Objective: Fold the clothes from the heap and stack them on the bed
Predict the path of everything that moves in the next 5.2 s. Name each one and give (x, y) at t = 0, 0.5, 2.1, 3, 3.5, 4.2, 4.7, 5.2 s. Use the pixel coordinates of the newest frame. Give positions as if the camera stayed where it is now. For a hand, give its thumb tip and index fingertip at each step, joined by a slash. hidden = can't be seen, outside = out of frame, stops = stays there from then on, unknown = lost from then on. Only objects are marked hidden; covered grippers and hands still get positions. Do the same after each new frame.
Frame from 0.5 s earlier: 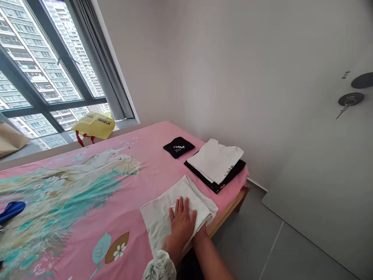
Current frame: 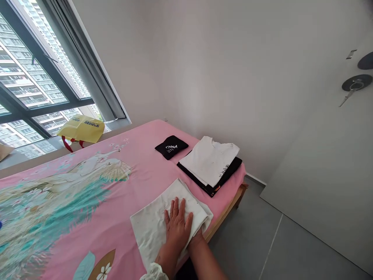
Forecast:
white T-shirt with black lettering: (169, 222) (169, 223) (171, 236) outside outside outside outside (139, 278)
left hand: (187, 214)/(184, 200) (186, 211)/(183, 199) (144, 235)/(160, 216) outside unknown

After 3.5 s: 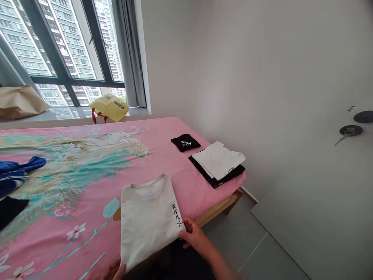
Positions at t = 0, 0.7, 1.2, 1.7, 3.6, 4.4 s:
right hand: (180, 234)/(179, 227) (185, 224)/(187, 228) (162, 211)/(164, 198) (171, 185)/(172, 179) unknown

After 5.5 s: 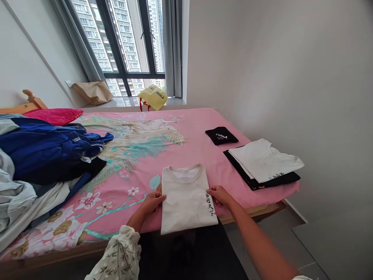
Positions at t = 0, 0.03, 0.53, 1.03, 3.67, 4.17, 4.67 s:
white T-shirt with black lettering: (186, 199) (187, 200) (187, 199) (187, 199) (270, 150) stops
left hand: (169, 194)/(162, 200) (169, 195)/(163, 201) (170, 217)/(165, 222) (173, 231)/(171, 237) (256, 151)/(253, 151) (260, 151)/(256, 151) (259, 151)/(254, 151)
right hand: (205, 191)/(210, 194) (206, 191)/(210, 194) (212, 213)/(216, 217) (212, 216)/(215, 216) unknown

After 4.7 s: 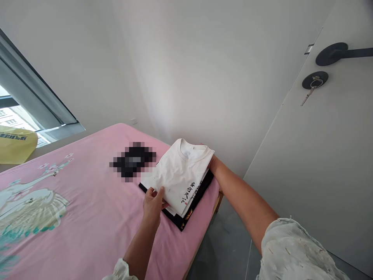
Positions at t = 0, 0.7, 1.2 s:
left hand: (165, 186)/(162, 186) (163, 181)/(158, 185) (159, 181)/(153, 174)
right hand: (196, 144)/(192, 151) (200, 161)/(200, 158) (196, 158)/(197, 151)

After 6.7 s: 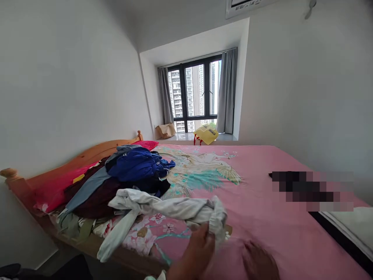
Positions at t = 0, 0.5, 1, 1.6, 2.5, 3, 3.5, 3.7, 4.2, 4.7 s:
light grey pants: (175, 208) outside outside outside outside outside outside hidden hidden hidden
left hand: (183, 205)/(184, 207) outside outside outside outside outside unknown

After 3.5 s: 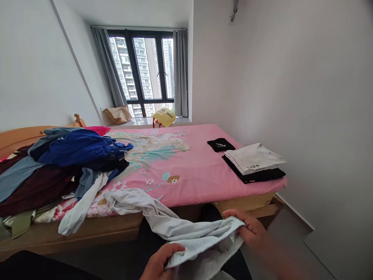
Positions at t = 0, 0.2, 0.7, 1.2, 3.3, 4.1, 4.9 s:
light grey pants: (184, 230) (205, 174) (204, 96) (196, 123) (166, 124) (178, 174) (177, 174)
right hand: (236, 226)/(224, 218) (276, 145)/(260, 136) unknown

